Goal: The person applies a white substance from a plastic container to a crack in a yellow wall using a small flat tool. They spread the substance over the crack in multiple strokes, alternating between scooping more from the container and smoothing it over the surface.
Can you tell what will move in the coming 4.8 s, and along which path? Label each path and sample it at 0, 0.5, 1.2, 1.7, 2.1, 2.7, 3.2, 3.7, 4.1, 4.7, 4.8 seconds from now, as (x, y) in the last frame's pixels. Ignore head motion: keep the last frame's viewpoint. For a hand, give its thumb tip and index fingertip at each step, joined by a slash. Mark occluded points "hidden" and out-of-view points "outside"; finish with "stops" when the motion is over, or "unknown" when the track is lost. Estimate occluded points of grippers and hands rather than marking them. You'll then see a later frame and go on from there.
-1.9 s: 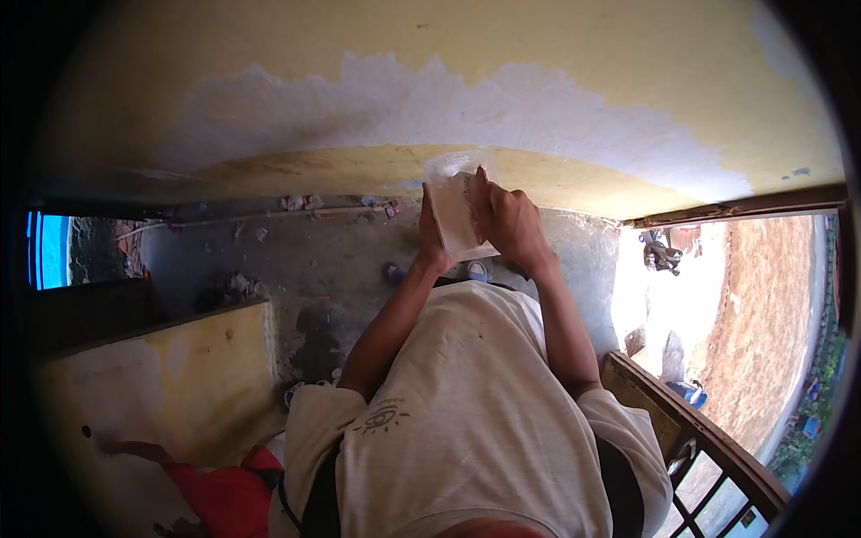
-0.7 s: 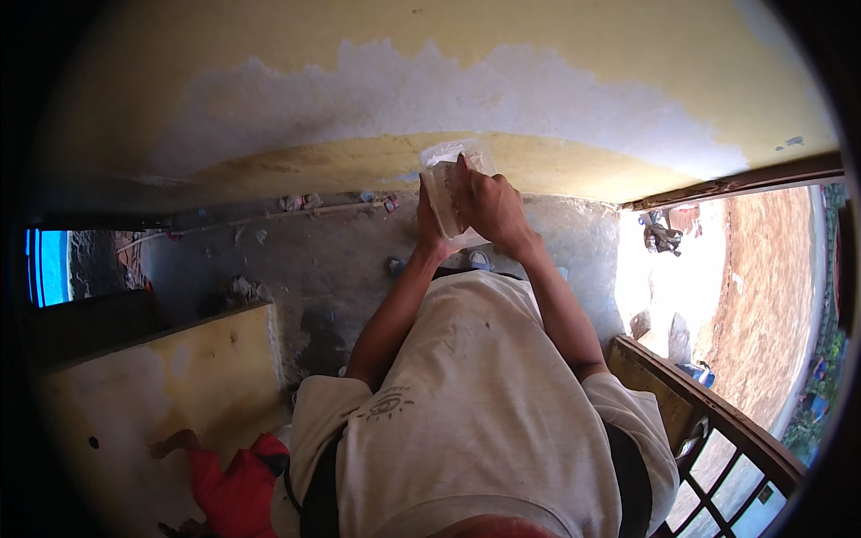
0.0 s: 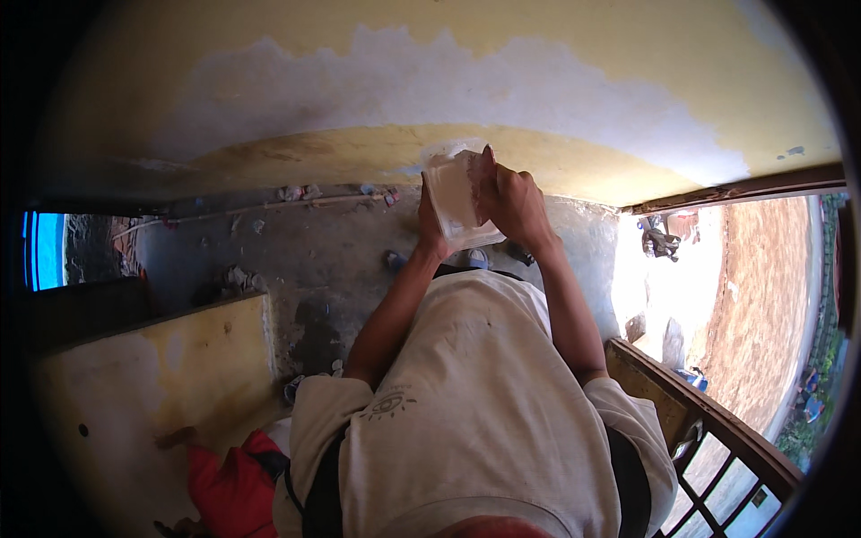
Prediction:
clear plastic container of white putty: (460, 196) (453, 202) (460, 215) (462, 212) (460, 208) (464, 206) (464, 202) stops
flat red putty scraper: (480, 182) (475, 192) (467, 197) (463, 192) (467, 189) (462, 186) (462, 183) (469, 179) (489, 178) (463, 178) (462, 180)
right hand: (481, 181)/(486, 186) (474, 186)/(484, 198) (470, 194)/(479, 202) (469, 181)/(476, 195) (469, 177)/(476, 194) (467, 170)/(477, 187) (472, 172)/(483, 184) (473, 173)/(481, 181) (490, 161)/(497, 176) (472, 172)/(470, 166) (473, 172)/(471, 164)

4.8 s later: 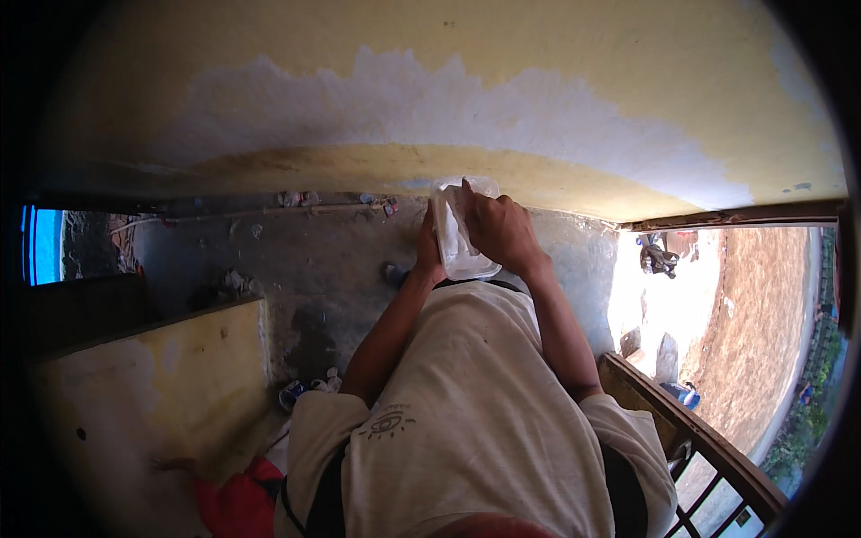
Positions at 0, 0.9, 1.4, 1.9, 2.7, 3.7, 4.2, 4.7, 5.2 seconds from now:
clear plastic container of white putty: (463, 229) (429, 224) (391, 216) (366, 215) (334, 228) (312, 202) stops
flat red putty scraper: (465, 213) (425, 208) (391, 198) (359, 202) (316, 213) (319, 202) (303, 203) stops
left hand: (427, 204)/(457, 195) (392, 200)/(425, 191) (356, 192)/(392, 187) (335, 191)/(370, 189) (306, 203)/(337, 197) (291, 189)/(321, 177) stops
right hand: (476, 206)/(475, 196) (428, 202)/(430, 194) (389, 202)/(398, 202) (357, 207)/(365, 200) (317, 216)/(319, 200) (321, 210)/(328, 203) (303, 214)/(308, 201) (309, 213)/(319, 206) (309, 210)/(313, 201)

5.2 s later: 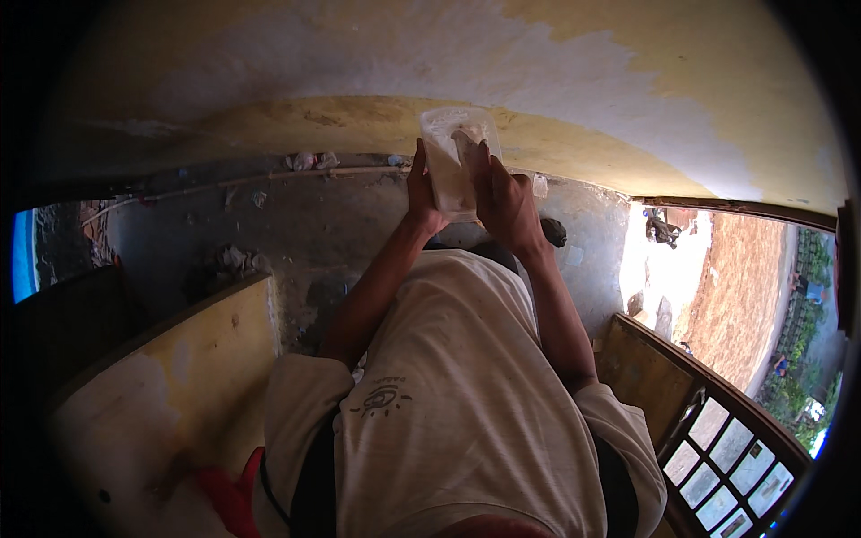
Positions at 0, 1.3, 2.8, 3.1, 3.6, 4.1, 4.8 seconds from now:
clear plastic container of white putty: (457, 163) (451, 166) (456, 179) (459, 175) (462, 186) (456, 178) (449, 169)
flat red putty scraper: (474, 164) (471, 161) (497, 166) (498, 167) (488, 168) (484, 164) (494, 162)
right hand: (480, 173)/(481, 163) (478, 159)/(483, 138) (514, 179)/(513, 181) (503, 186)/(505, 188) (496, 169)/(496, 172) (491, 169)/(493, 171) (514, 168)/(508, 175)

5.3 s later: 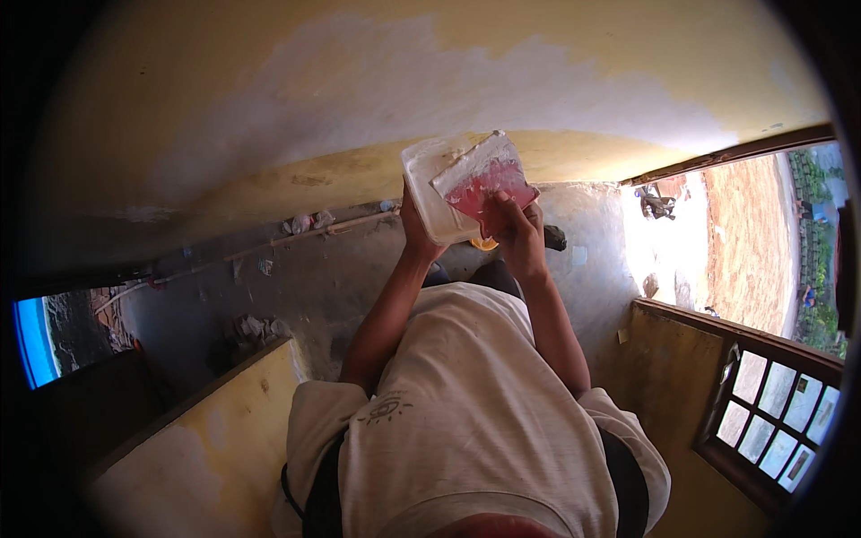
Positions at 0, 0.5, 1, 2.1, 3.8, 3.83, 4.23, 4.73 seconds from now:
clear plastic container of white putty: (441, 194) (433, 195) (423, 169) (429, 179) (394, 170) stops
flat red putty scraper: (484, 182) (488, 163) (484, 48) outside (481, 67) (478, 80) outside (494, 46)
left hand: (415, 179)/(447, 158) (396, 179)/(424, 157) (389, 163)/(416, 141) (393, 180)/(414, 155) (358, 163)/(386, 145) stops
right hand: (503, 195)/(493, 199) (510, 165)/(497, 161) (514, 45)/(495, 43) outside (517, 70)/(492, 65) (505, 83)/(482, 81) outside (527, 47)/(506, 45)

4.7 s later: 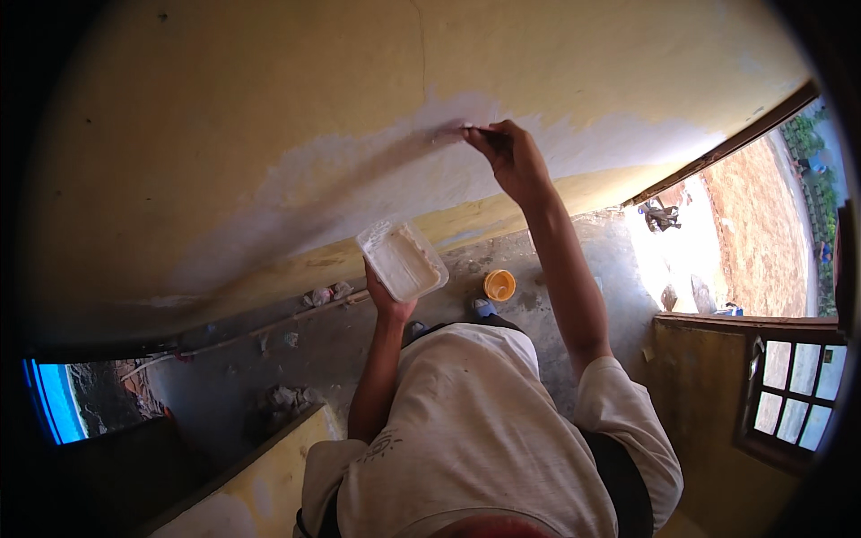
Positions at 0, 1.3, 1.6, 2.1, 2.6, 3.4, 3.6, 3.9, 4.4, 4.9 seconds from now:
clear plastic container of white putty: (402, 260) (432, 248) (443, 250) (439, 257) (414, 255) stops
flat red putty scraper: (468, 130) (534, 184) (510, 192) (475, 167) (444, 81) (505, 96) (499, 188) (492, 147) (485, 177) (522, 99)
left hand: (367, 256)/(388, 235) (399, 252)/(417, 226) (406, 256)/(427, 227) (403, 258)/(426, 233) (376, 257)/(402, 232) (368, 256)/(399, 234) (370, 257)/(399, 237) (377, 251)/(406, 232) (377, 257)/(400, 236) (381, 257)/(402, 237)
right hand: (499, 124)/(479, 127) (537, 197)/(546, 209) (531, 192)/(516, 186) (493, 167)/(494, 161) (472, 87)/(471, 87) (523, 115)/(531, 112) (515, 191)/(510, 194) (498, 148)/(495, 146) (503, 172)/(494, 174) (556, 120)/(538, 112)

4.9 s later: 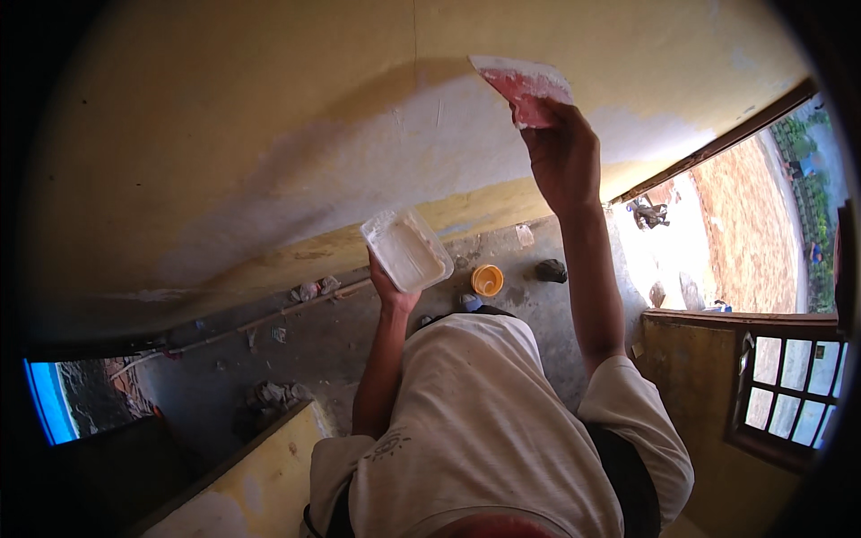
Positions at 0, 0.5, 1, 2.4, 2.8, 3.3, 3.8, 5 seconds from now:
flat red putty scraper: (522, 87) (499, 76) (459, 141) (426, 162) (463, 86) (438, 98) (429, 157) (470, 101)
right hand: (555, 109)/(537, 101) (538, 74)/(517, 73) (486, 133)/(470, 136) (448, 158)/(431, 161) (499, 102)/(473, 99) (478, 93)/(448, 95) (452, 153)/(430, 158) (508, 113)/(484, 109)

